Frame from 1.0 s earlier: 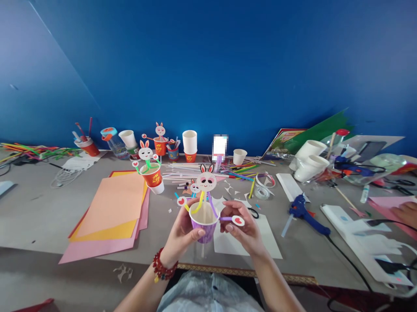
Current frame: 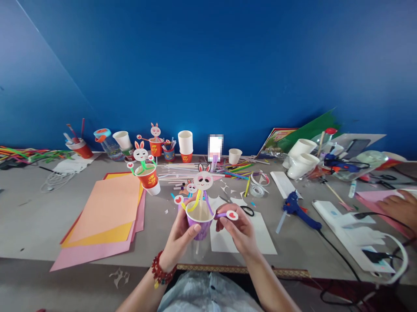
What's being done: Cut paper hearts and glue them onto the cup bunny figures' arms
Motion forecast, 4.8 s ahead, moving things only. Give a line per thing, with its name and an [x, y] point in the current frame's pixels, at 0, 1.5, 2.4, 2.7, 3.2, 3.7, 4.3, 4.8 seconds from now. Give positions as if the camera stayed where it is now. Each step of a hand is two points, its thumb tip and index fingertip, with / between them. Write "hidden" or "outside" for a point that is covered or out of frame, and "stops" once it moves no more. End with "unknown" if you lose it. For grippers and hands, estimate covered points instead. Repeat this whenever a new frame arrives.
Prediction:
purple cup bunny with yellow and purple arms: [200, 216] [210, 216] [219, 223] [219, 223] stops
blue hot glue gun: [296, 209] [323, 209] [296, 242] [288, 240] [284, 237] [283, 236] [282, 234] [280, 234]
left hand: [198, 223]/[194, 198] [205, 222]/[201, 202] [211, 230]/[215, 208] [212, 230]/[215, 208] [210, 229]/[214, 208] stops
right hand: [222, 217]/[220, 216] [311, 208]/[306, 208] [288, 254]/[280, 256] [279, 247]/[277, 254] [284, 247]/[282, 255] unknown

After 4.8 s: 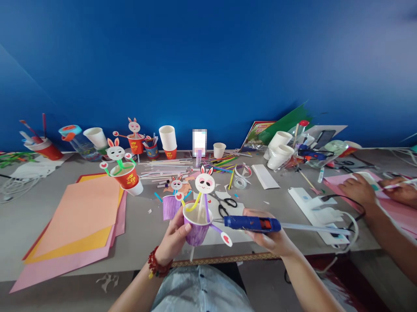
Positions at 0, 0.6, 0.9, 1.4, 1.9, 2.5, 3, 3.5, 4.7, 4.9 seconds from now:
purple cup bunny with yellow and purple arms: [197, 217] [192, 217] [190, 215] [191, 215] [184, 215] [185, 219] [180, 219] [181, 216] [187, 212] [189, 212]
blue hot glue gun: [253, 224] [263, 203] [273, 192] [271, 196] stops
left hand: [188, 224]/[194, 204] [181, 223]/[185, 204] [181, 223]/[184, 203] [183, 224]/[186, 200] [175, 227]/[178, 202] [179, 230]/[178, 202] [176, 232]/[175, 204] [178, 229]/[175, 201] [182, 222]/[182, 199] [175, 216]/[177, 197]
right hand: [251, 229]/[256, 237] [258, 206]/[258, 205] [277, 198]/[276, 191] [251, 207]/[248, 197] [213, 220]/[211, 215] [205, 220]/[206, 221] [198, 217]/[196, 208] [197, 211]/[190, 204] [199, 205]/[188, 198] [201, 204]/[190, 197]

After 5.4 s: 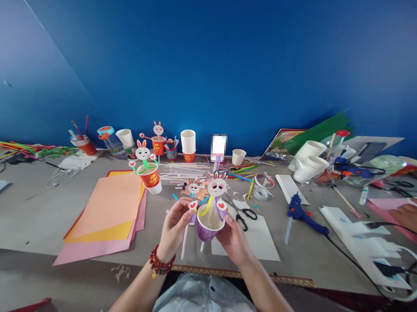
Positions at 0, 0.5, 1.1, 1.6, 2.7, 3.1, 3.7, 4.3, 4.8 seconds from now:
left hand: [192, 209]/[193, 207] [193, 209]/[197, 209] [190, 209]/[194, 209] [192, 209]/[195, 207] [196, 208]/[195, 206] [196, 207]/[196, 206] [195, 208]/[195, 206] [205, 234]/[198, 205] [215, 232]/[205, 202]

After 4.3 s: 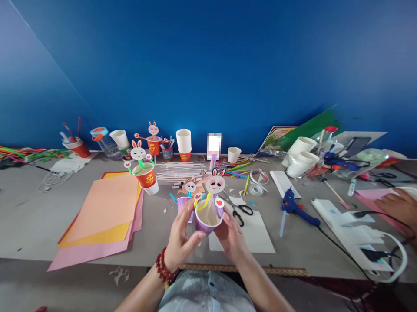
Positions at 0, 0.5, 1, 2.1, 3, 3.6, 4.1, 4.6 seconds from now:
purple cup bunny with yellow and purple arms: [209, 214] [210, 215] [209, 213] [206, 213] [204, 216] [201, 217] [205, 219] [205, 218]
blue hot glue gun: [295, 206] [295, 206] [295, 206] [295, 206] [295, 206] [295, 206] [293, 205] [310, 199]
left hand: [202, 230]/[194, 203] [212, 228]/[201, 200] [211, 226]/[194, 199] [217, 223]/[197, 194] [210, 225]/[194, 199] [207, 228]/[191, 199] [209, 229]/[196, 201] [209, 227]/[196, 200]
right hand: [221, 212]/[213, 202] [223, 213]/[216, 203] [222, 216]/[216, 203] [217, 220]/[211, 203] [225, 224]/[218, 206] [266, 218]/[267, 205] [303, 216]/[297, 202] [303, 199]/[299, 201]

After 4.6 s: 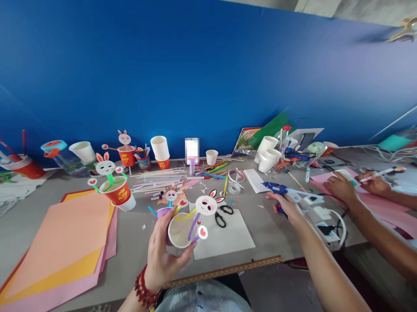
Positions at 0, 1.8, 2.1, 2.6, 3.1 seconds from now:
purple cup bunny with yellow and purple arms: [184, 229] [203, 251] stops
blue hot glue gun: [278, 191] hidden [244, 233] stops
left hand: [190, 237]/[173, 211] [211, 272]/[201, 227] stops

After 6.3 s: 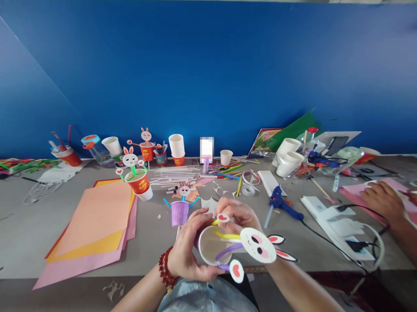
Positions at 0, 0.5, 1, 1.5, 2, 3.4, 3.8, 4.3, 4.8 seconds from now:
purple cup bunny with yellow and purple arms: [217, 245] [214, 242] [202, 228] [185, 202] [182, 197] [181, 201] [182, 202] [171, 202] [172, 203]
left hand: [225, 281]/[210, 217] [222, 272]/[210, 220] [208, 248]/[197, 211] [189, 211]/[178, 189] [187, 205]/[176, 188] [187, 207]/[174, 191] [189, 209]/[176, 191] [162, 201]/[175, 189] [162, 201]/[175, 189]
right hand: [220, 224]/[221, 228] [216, 223]/[219, 226] [214, 211]/[211, 214] [216, 208]/[210, 211] [194, 204]/[195, 200] [189, 205]/[193, 207] [192, 205]/[194, 207] [186, 210]/[185, 207] [184, 209]/[183, 205]

